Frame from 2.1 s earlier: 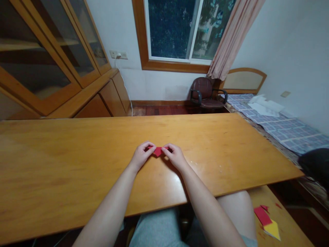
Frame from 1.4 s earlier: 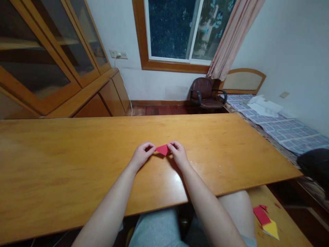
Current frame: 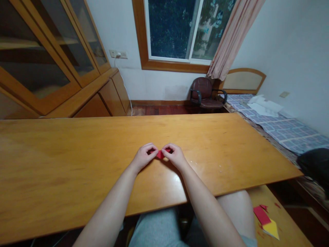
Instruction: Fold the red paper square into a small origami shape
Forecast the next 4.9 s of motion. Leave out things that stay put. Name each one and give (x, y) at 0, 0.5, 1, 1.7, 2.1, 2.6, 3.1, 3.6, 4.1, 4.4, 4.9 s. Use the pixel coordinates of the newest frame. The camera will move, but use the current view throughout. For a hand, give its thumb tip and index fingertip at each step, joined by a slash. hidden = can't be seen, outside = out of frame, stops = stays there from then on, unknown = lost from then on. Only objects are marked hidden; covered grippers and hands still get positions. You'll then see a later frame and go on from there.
folded red origami paper: (160, 154) (157, 152) (158, 151) (160, 149) (160, 151) (158, 152) (157, 148) (158, 149) (158, 151) (160, 150) (165, 144)
left hand: (158, 151)/(157, 154) (153, 148)/(152, 151) (155, 149)/(154, 152) (153, 145)/(154, 143) (158, 148)/(157, 151) (156, 148)/(155, 152) (153, 146)/(153, 148) (156, 147)/(155, 148) (156, 148)/(156, 149) (156, 148)/(156, 150) (152, 144)/(151, 146)
right hand: (163, 151)/(163, 152) (168, 147)/(167, 149) (163, 148)/(163, 150) (166, 146)/(166, 148) (163, 148)/(162, 150) (163, 148)/(164, 151) (168, 144)/(168, 144) (164, 148)/(163, 150) (164, 148)/(162, 150) (166, 146)/(165, 149) (173, 142)/(172, 145)

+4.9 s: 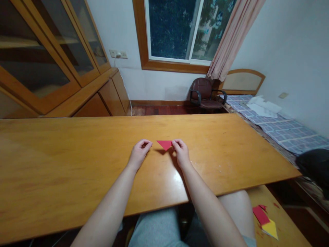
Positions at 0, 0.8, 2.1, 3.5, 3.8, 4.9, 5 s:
folded red origami paper: (166, 144) (161, 144) (158, 143) (161, 148) stops
left hand: (152, 144)/(151, 145) (155, 146)/(155, 148) (155, 145)/(155, 148) (159, 150)/(156, 154) (156, 147)/(155, 150) (155, 145)/(154, 147) (155, 145)/(155, 146)
right hand: (173, 142)/(172, 144) (170, 143)/(167, 145) (169, 146)/(165, 140) (165, 147)/(164, 149) (166, 146)/(166, 151) stops

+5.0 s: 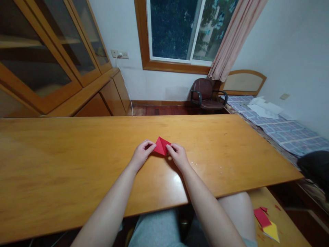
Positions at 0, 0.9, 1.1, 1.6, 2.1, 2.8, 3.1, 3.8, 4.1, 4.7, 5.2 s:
left hand: (156, 145)/(155, 147) (157, 151)/(162, 146) (156, 151)/(160, 148) (156, 150)/(158, 147) (155, 149)/(157, 146) (158, 150)/(159, 149) (159, 150)/(158, 150) (159, 149)/(157, 148) (158, 148)/(156, 143) (155, 147)/(154, 146) (155, 146)/(154, 147)
right hand: (167, 146)/(168, 154) (167, 146)/(168, 153) (166, 146)/(166, 152) (169, 149)/(163, 146) (166, 151)/(161, 148) (165, 149)/(162, 149) (165, 148)/(164, 150) (161, 151)/(163, 153) (164, 148)/(164, 149) stops

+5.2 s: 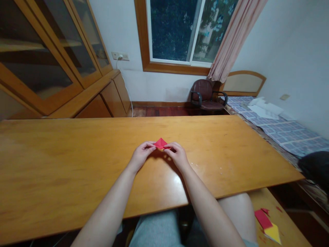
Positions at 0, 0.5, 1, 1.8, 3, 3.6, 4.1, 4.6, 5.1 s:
folded red origami paper: (161, 143) (161, 146) (160, 149) (159, 150) (161, 151) stops
left hand: (156, 147)/(155, 148) (159, 153)/(156, 150) (159, 150)/(157, 145) stops
right hand: (165, 150)/(164, 149) (166, 148)/(167, 150) (163, 152)/(164, 153) (165, 150)/(165, 150) (166, 149)/(167, 142) stops

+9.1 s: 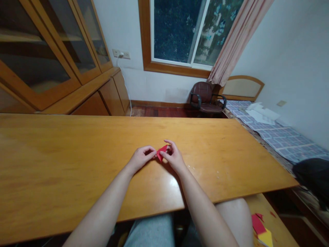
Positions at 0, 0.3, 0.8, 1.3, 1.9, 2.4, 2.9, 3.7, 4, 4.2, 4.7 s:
right hand: (161, 153)/(165, 142) (162, 152)/(166, 141) (163, 150)/(166, 142) (163, 150)/(166, 142) (163, 150)/(166, 142) (163, 150)/(166, 142) (164, 149)/(167, 141) (166, 148)/(170, 141) (169, 146)/(173, 140) (171, 145)/(175, 139) (161, 152)/(160, 153)

